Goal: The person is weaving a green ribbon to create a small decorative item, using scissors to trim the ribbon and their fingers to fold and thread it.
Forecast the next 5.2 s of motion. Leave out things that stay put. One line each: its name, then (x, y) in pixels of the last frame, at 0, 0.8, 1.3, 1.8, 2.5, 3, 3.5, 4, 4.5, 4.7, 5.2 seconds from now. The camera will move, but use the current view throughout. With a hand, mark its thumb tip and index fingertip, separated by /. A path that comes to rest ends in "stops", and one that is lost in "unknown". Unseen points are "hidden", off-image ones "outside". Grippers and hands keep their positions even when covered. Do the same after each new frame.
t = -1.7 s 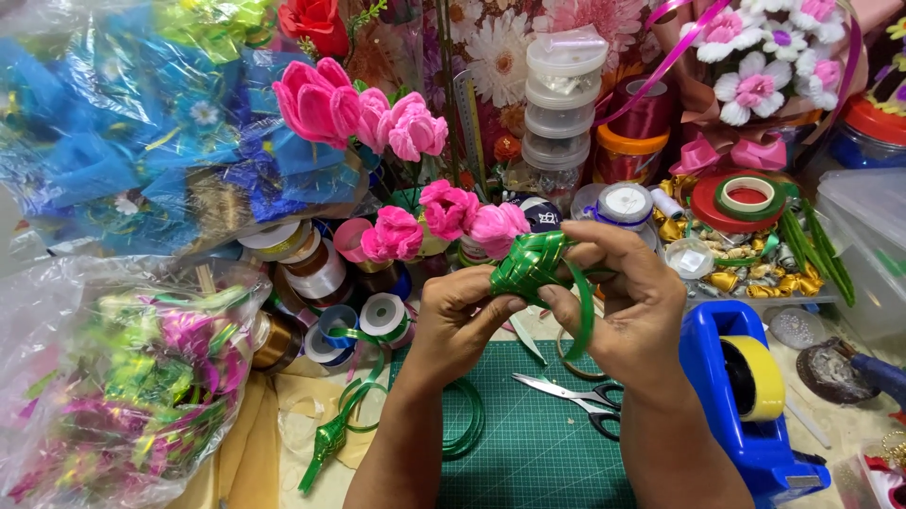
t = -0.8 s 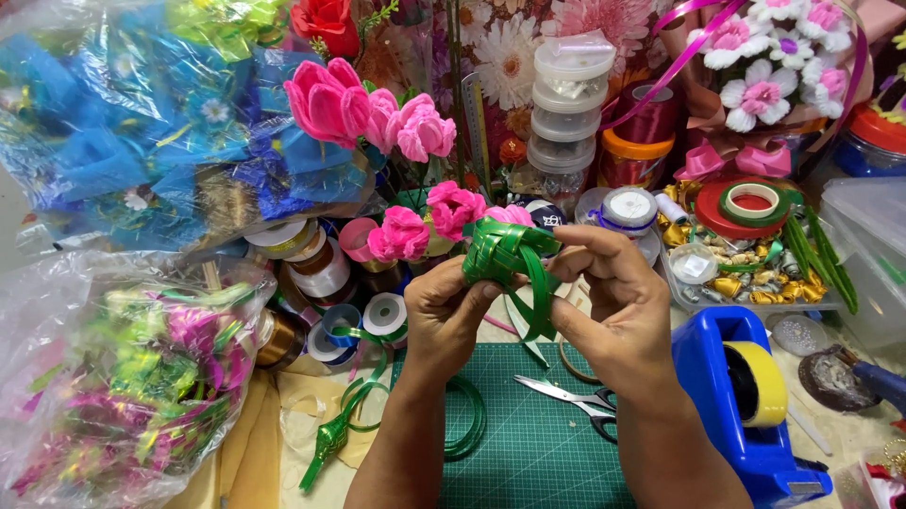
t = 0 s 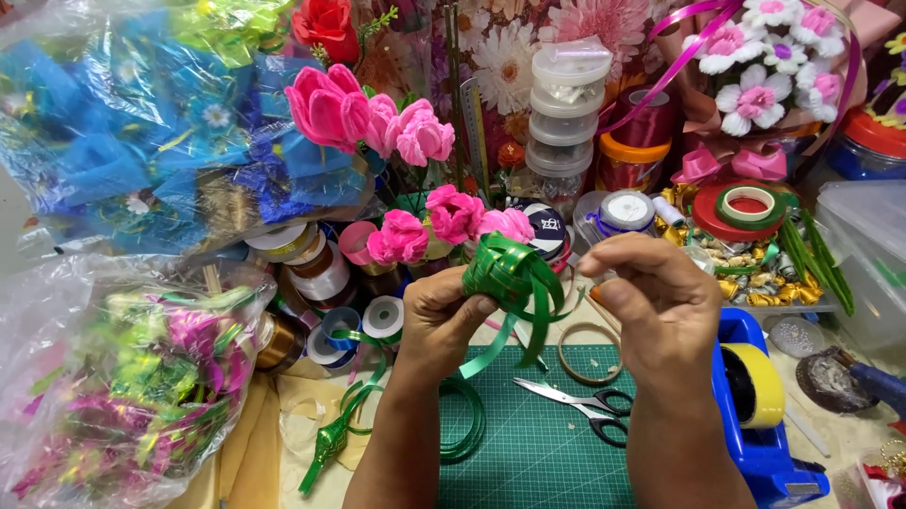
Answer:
green woven ribbon ornament in progress: (504, 273) (527, 321) (512, 342) (498, 344) (495, 332) (499, 328) (503, 327) (501, 332) (494, 323) (493, 323) (501, 261)
left hand: (500, 296)/(507, 289) (518, 345)/(525, 340) (495, 363)/(504, 360) (478, 350)/(486, 363) (479, 339)/(484, 357) (480, 336)/(477, 353) (480, 338)/(482, 350) (484, 340)/(497, 352) (474, 332)/(494, 358) (475, 329)/(494, 353) (490, 287)/(505, 281)
right hand: (608, 285)/(600, 254) (561, 308)/(556, 278) (539, 339)/(533, 315) (537, 351)/(536, 329) (522, 341)/(526, 325) (521, 336)/(525, 320) (525, 336)/(532, 322) (526, 342)/(533, 320) (531, 331)/(535, 319) (529, 328)/(533, 317) (566, 287)/(570, 280)

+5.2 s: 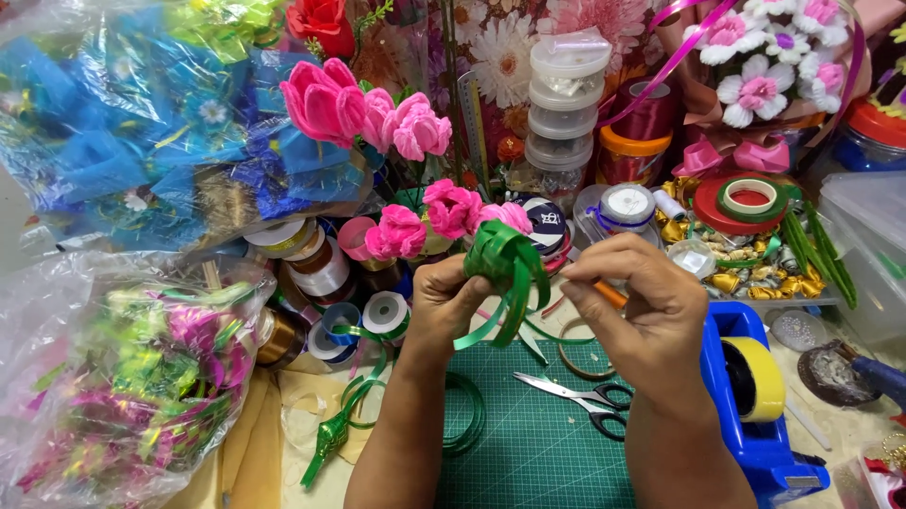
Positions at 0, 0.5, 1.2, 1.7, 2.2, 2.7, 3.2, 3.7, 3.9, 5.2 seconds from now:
green woven ribbon ornament in progress: (500, 256) (507, 257) (495, 248) (508, 261) (510, 262) (506, 256) (519, 263) (524, 266) (531, 267) (574, 305)
left hand: (488, 282)/(504, 276) (506, 284)/(512, 272) (493, 271)/(490, 252) (503, 283)/(499, 267) (506, 288)/(512, 283) (503, 282)/(509, 276) (515, 289)/(518, 277) (515, 291)/(516, 276) (521, 292)/(523, 279) (550, 332)/(532, 327)
right hand: (564, 282)/(568, 274) (559, 284)/(564, 242) (548, 301)/(561, 263) (588, 264)/(600, 247) (591, 277)/(604, 269) (586, 268)/(599, 253) (586, 270)/(604, 249) (589, 270)/(600, 260) (580, 272)/(588, 264) (689, 210)/(689, 203)

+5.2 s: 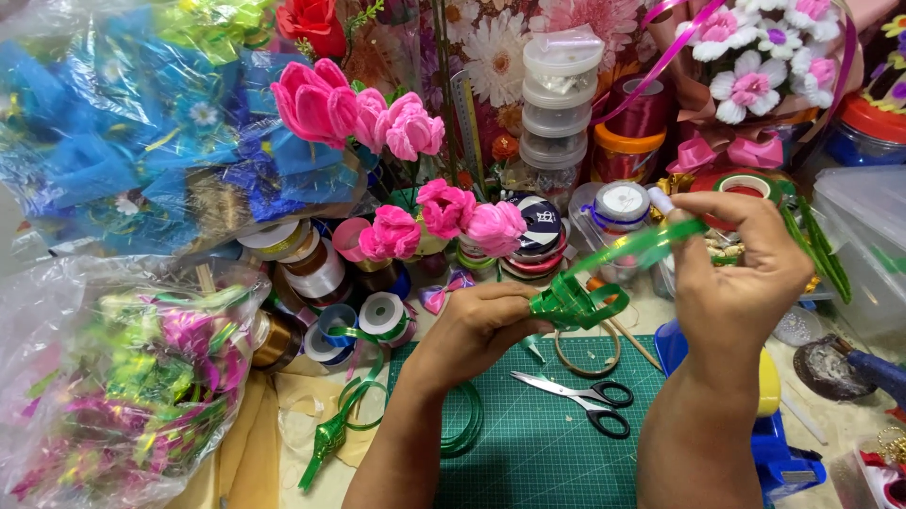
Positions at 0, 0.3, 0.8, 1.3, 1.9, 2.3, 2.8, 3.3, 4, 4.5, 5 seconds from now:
green woven ribbon ornament in progress: (569, 301) (548, 285) (496, 240) (487, 242) (475, 236) (476, 239) (487, 237) stops
left hand: (546, 329)/(528, 324) (533, 314)/(540, 305) (488, 264)/(516, 263) (483, 265)/(503, 265) (481, 258)/(495, 244) (481, 254)/(502, 251) (491, 260)/(508, 257) (486, 252)/(509, 253) (488, 262)/(511, 253) (494, 262)/(514, 249) (497, 259)/(508, 244)
right hand: (682, 205)/(682, 198) (648, 218)/(667, 192) (593, 252)/(619, 240) (494, 282)/(508, 267) (515, 260)/(528, 267) (509, 255)/(497, 272) (498, 278)/(506, 277) (517, 274)/(519, 281) (513, 287)/(493, 290) (528, 265)/(520, 262) (499, 264)/(519, 256)

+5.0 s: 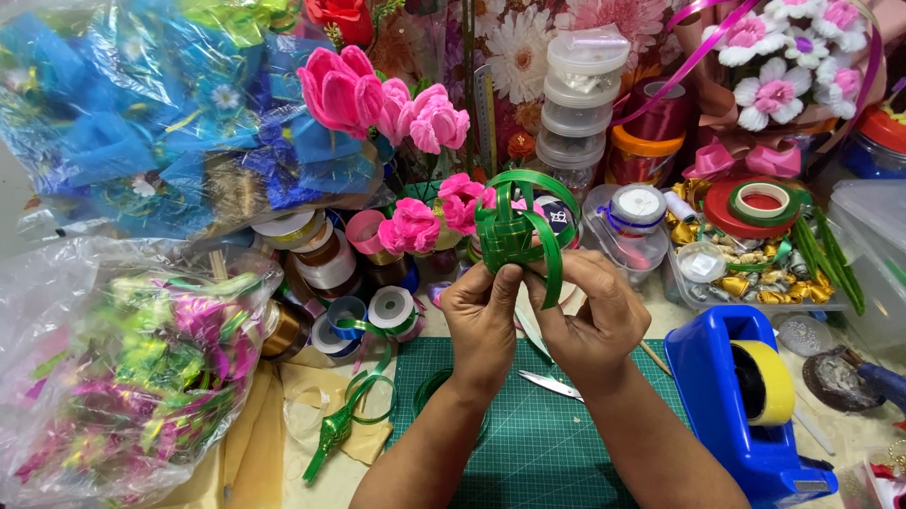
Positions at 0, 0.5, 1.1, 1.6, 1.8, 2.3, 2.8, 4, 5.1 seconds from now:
left hand: (519, 259)/(530, 243) (544, 272)/(542, 250) (518, 255)/(531, 244) (533, 263)/(539, 253) (526, 259)/(536, 254) (522, 256)/(536, 249) (524, 262)/(534, 244) (521, 265)/(541, 251) (510, 274)/(539, 260)
right hand: (522, 264)/(545, 256) (543, 263)/(564, 252) (542, 271)/(549, 247) (546, 268)/(557, 246) (562, 269)/(560, 247) (554, 271)/(568, 244) (540, 260)/(546, 241) (531, 265)/(537, 236) (520, 260)/(530, 230)

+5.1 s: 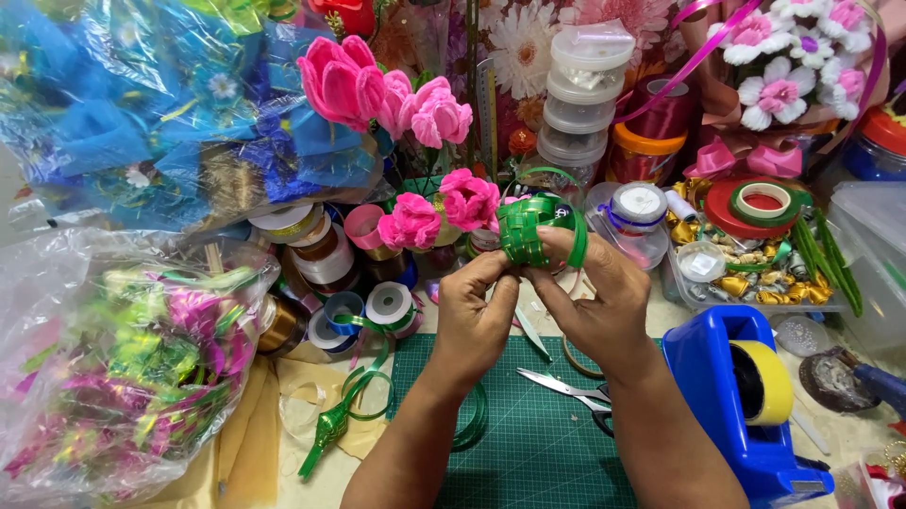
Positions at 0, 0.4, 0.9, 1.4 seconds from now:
green woven ribbon ornament in progress: (531, 232) (540, 232) (551, 230) (548, 232)
right hand: (524, 258)/(535, 227) (537, 256)/(544, 227) (540, 255)/(550, 224) (546, 267)/(558, 241)

